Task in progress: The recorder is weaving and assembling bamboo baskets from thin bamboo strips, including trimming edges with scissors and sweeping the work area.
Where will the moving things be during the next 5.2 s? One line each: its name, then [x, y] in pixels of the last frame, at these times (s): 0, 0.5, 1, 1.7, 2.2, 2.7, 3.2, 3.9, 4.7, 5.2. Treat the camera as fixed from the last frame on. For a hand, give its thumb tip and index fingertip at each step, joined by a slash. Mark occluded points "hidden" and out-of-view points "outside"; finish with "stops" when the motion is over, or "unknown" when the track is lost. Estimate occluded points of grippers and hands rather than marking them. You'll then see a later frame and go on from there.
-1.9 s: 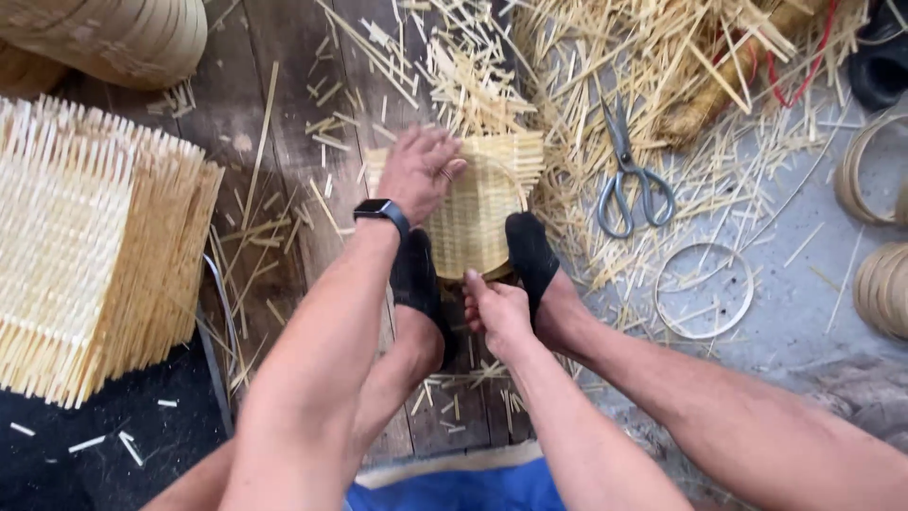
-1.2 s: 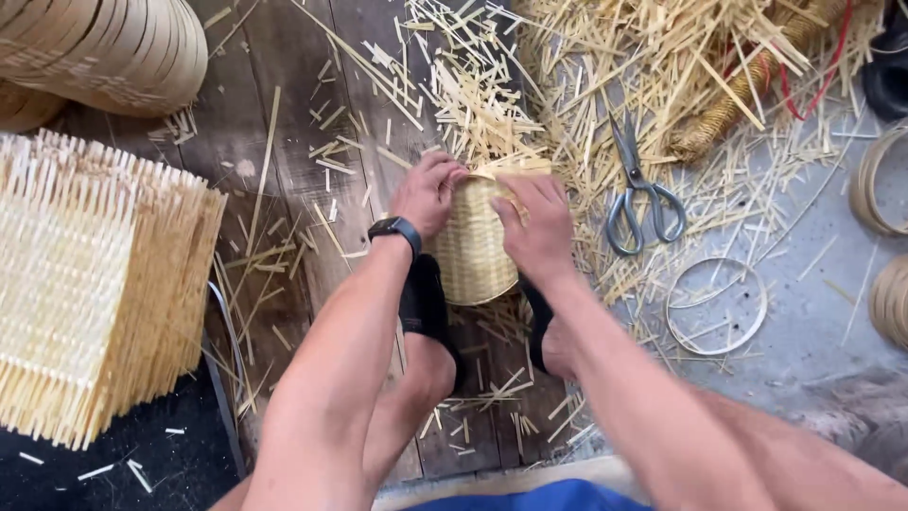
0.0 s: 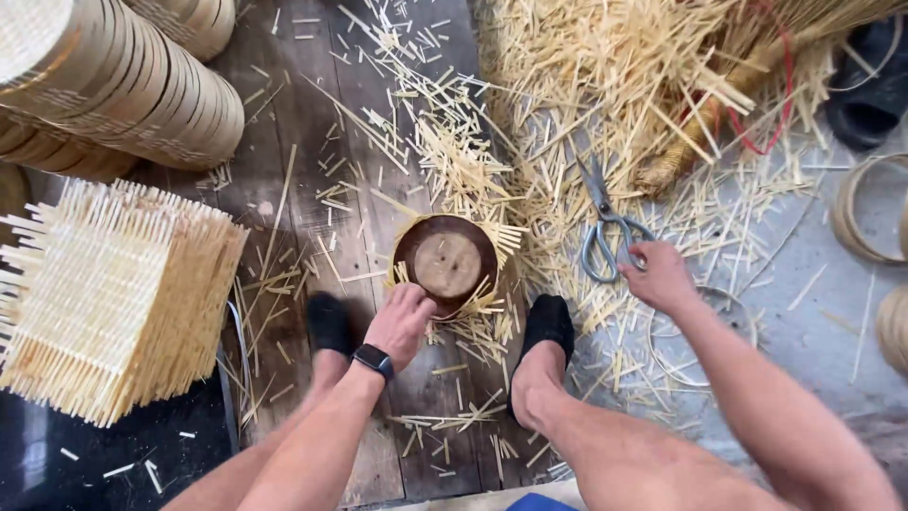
round woven bamboo basket: [445, 267] [453, 267] [462, 278] [459, 271] [461, 273] [461, 270] [462, 275] [461, 276] [465, 274] [469, 274]
round dark wooden mold: [445, 264] [456, 265] [463, 272] [461, 271] [463, 273] [464, 269] [464, 275] [464, 275] [468, 273] [472, 274]
large metal scissors: [607, 220] [603, 261] [528, 267] [563, 247] [556, 256] [544, 253] [537, 250] [547, 257] [549, 257] [564, 247]
left hand: [427, 327]/[433, 310] [484, 292]/[442, 229] [495, 300]/[447, 241] [474, 314]/[467, 241] [491, 303]/[448, 239] [485, 307]/[455, 237] [463, 316]/[480, 250] [484, 303]/[456, 237] [497, 301]/[471, 233] [494, 308]/[482, 240]
right hand: [619, 271]/[630, 256] [591, 293]/[602, 285] [539, 284]/[564, 264] [574, 264]/[595, 263] [571, 266]/[589, 257] [565, 263]/[581, 255] [555, 258]/[577, 246] [551, 277]/[579, 250] [573, 264]/[586, 260] [578, 260]/[598, 264]

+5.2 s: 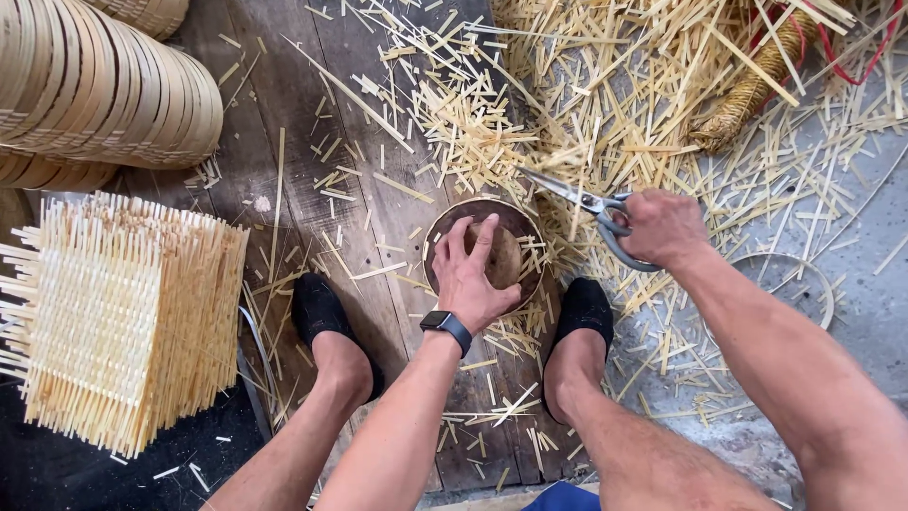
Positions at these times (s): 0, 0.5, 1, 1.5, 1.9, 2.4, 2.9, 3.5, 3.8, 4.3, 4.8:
round woven bamboo basket: [484, 255] [485, 260] [498, 255] [509, 256] [504, 264] [511, 271] [494, 267] [478, 273] [481, 259] [450, 263] [438, 227]
round dark wooden mold: [487, 255] [488, 259] [498, 256] [505, 263] [501, 265] [510, 267] [495, 263] [498, 274] [501, 262] [647, 213] [652, 233]
large metal scissors: [596, 207] [570, 236] [654, 173] [642, 176] stops
left hand: [514, 290]/[495, 217] [527, 277]/[475, 216] [478, 205]/[456, 187] [521, 198]/[506, 194] [433, 227]/[427, 234] [455, 258]/[449, 256] [464, 292]/[466, 291] [453, 281]/[449, 257] [457, 260]/[457, 237] [387, 230]/[406, 240] [475, 281]/[477, 255]
right hand: [613, 222]/[638, 224] [590, 258]/[614, 239] [648, 230]/[684, 197] [554, 241]/[562, 242] [689, 167]/[683, 163] [560, 271]/[558, 268] [543, 286]/[538, 294] [508, 292]/[546, 211] [488, 294]/[525, 225] [620, 228]/[685, 179] [624, 253]/[673, 198]

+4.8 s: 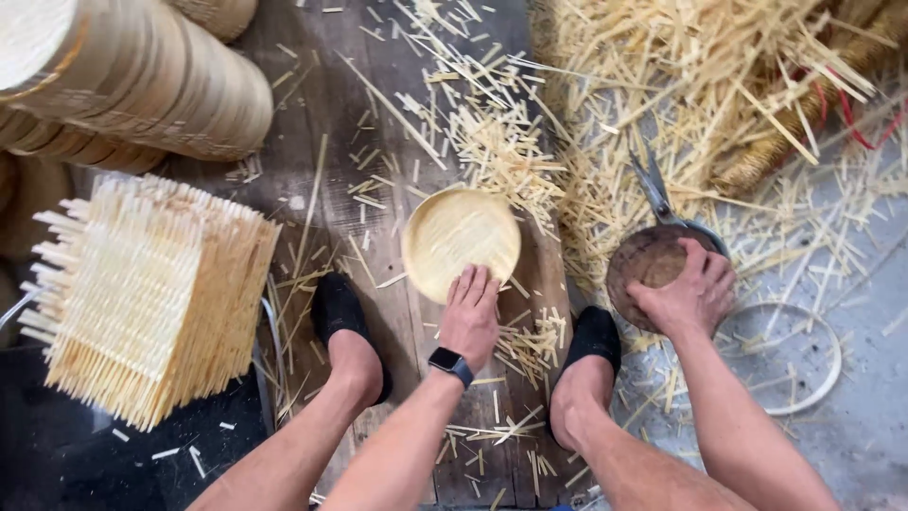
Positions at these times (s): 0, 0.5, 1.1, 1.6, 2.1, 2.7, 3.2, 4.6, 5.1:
round woven bamboo basket: [461, 246] outside outside outside outside outside hidden hidden hidden
round dark wooden mold: [661, 275] [685, 283] [691, 280] [526, 271] [490, 267] [490, 267] hidden hidden hidden
woven bamboo mat: hidden hidden hidden hidden hidden [104, 208] [452, 282] [467, 281] [470, 276]
left hand: [489, 301]/[494, 277] [54, 81]/[91, 72] [78, 100]/[86, 82] [463, 248]/[475, 248] [233, 307]/[145, 268] [274, 327]/[259, 288] [472, 345]/[469, 304] [473, 337]/[468, 346] [468, 336]/[460, 334]
right hand: [633, 290]/[684, 244] [654, 297]/[709, 246] [660, 298]/[720, 247] [589, 252]/[555, 251] [568, 288]/[561, 287] [574, 273]/[570, 275] [528, 277]/[533, 262] [530, 280]/[539, 267] [695, 364]/[724, 360]

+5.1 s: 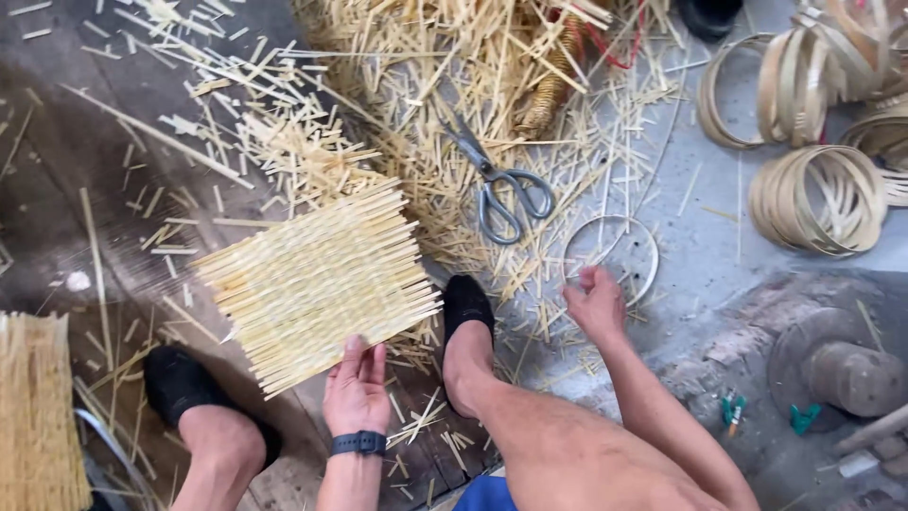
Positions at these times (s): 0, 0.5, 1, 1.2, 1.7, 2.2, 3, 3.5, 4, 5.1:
thin bamboo hoop: [610, 263] [625, 231] [425, 375] [414, 386] [449, 392] [364, 309] [318, 279] [347, 291] [317, 265] [344, 270]
left hand: [353, 344]/[345, 346] [387, 342]/[402, 359] [343, 295]/[361, 305] [305, 293]/[348, 296] [291, 278]/[331, 344] [231, 266]/[261, 271] [188, 249]/[225, 271] [237, 270]/[269, 295] [225, 282]/[241, 275] [291, 293]/[279, 292]
right hand: [564, 287]/[584, 275] [571, 282]/[563, 282] [380, 308]/[369, 276] [355, 329]/[353, 304] [350, 334]/[351, 325] [422, 168]/[396, 212] [400, 184]/[382, 225] [388, 185]/[406, 220] [389, 227]/[392, 212] [401, 236]/[407, 227]

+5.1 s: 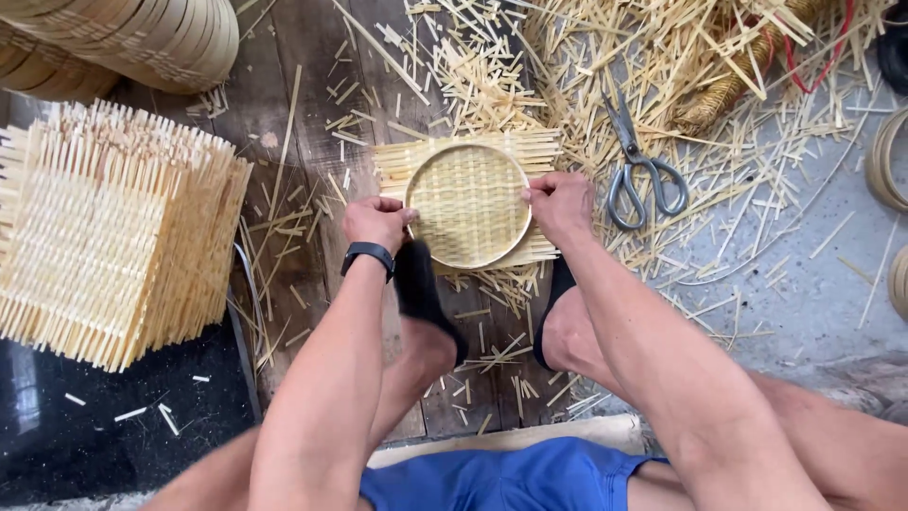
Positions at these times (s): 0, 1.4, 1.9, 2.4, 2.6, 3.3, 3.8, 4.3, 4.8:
large metal scissors: [634, 158] [634, 158] [634, 158] [634, 158] [634, 158] [637, 192] [571, 210] [567, 206] [569, 200]
woven bamboo mat: [468, 202] [491, 205] [477, 196] [471, 190] [507, 158] [521, 197] [502, 207] [517, 212] [510, 200]
thin bamboo hoop: [468, 204] [490, 212] [476, 212] [466, 198] [491, 165] [498, 208] [486, 217] [503, 223] [494, 212]
left hand: [412, 212]/[401, 208] [474, 145]/[475, 144] [468, 148]/[470, 149] [466, 171]/[455, 149] [482, 187]/[473, 153] [520, 229]/[496, 163] [527, 241]/[474, 174] [527, 250]/[507, 175] [519, 245]/[490, 170]
right hand: [526, 192]/[533, 186] [490, 267]/[490, 290] [485, 151]/[482, 146] [597, 58]/[588, 79] [723, 159]/[723, 159] [635, 233]/[644, 222] [576, 230]/[606, 207] [581, 215]/[610, 199] [580, 225]/[613, 196]

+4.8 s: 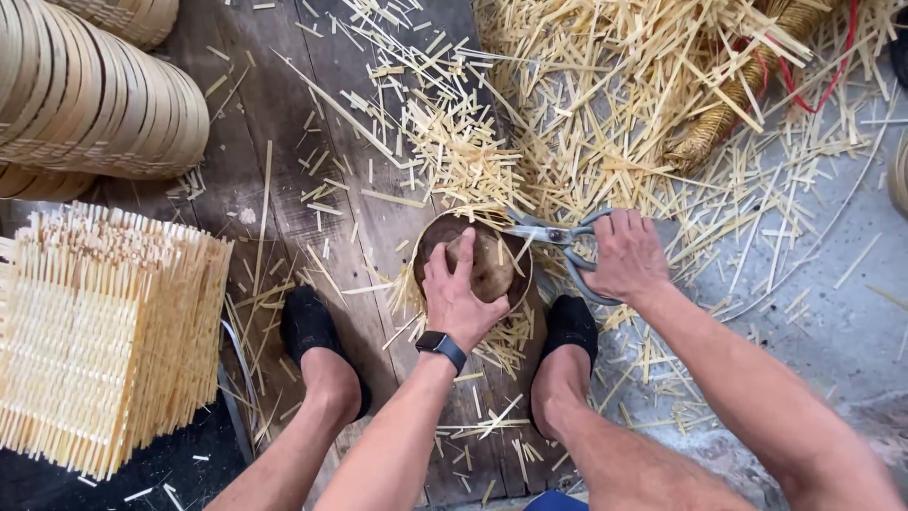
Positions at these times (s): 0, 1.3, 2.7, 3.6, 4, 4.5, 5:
round dark wooden mold: [474, 265] [478, 264] [481, 271] [482, 272] [483, 272] [503, 285] [506, 285]
large metal scissors: [562, 237] [580, 224] [556, 235] [564, 245] [585, 232] [632, 204] [632, 204]
woven bamboo mat: [474, 267] [475, 266] [479, 271] [480, 272] [481, 272] [503, 283] [506, 284]
thin bamboo hoop: [472, 267] [477, 264] [479, 271] [480, 272] [481, 272] [503, 282] [506, 284]
left hand: [504, 297]/[463, 227] [506, 317]/[492, 236] [496, 307]/[482, 234] [505, 303]/[487, 235] [505, 306]/[487, 236] [504, 221]/[487, 225] [508, 223]/[497, 222]
right hand: [572, 266]/[605, 233] [594, 247]/[624, 235] [578, 248]/[602, 230] [573, 268]/[604, 237] [595, 254]/[628, 258] [552, 260]/[552, 244] [548, 260]/[555, 252]

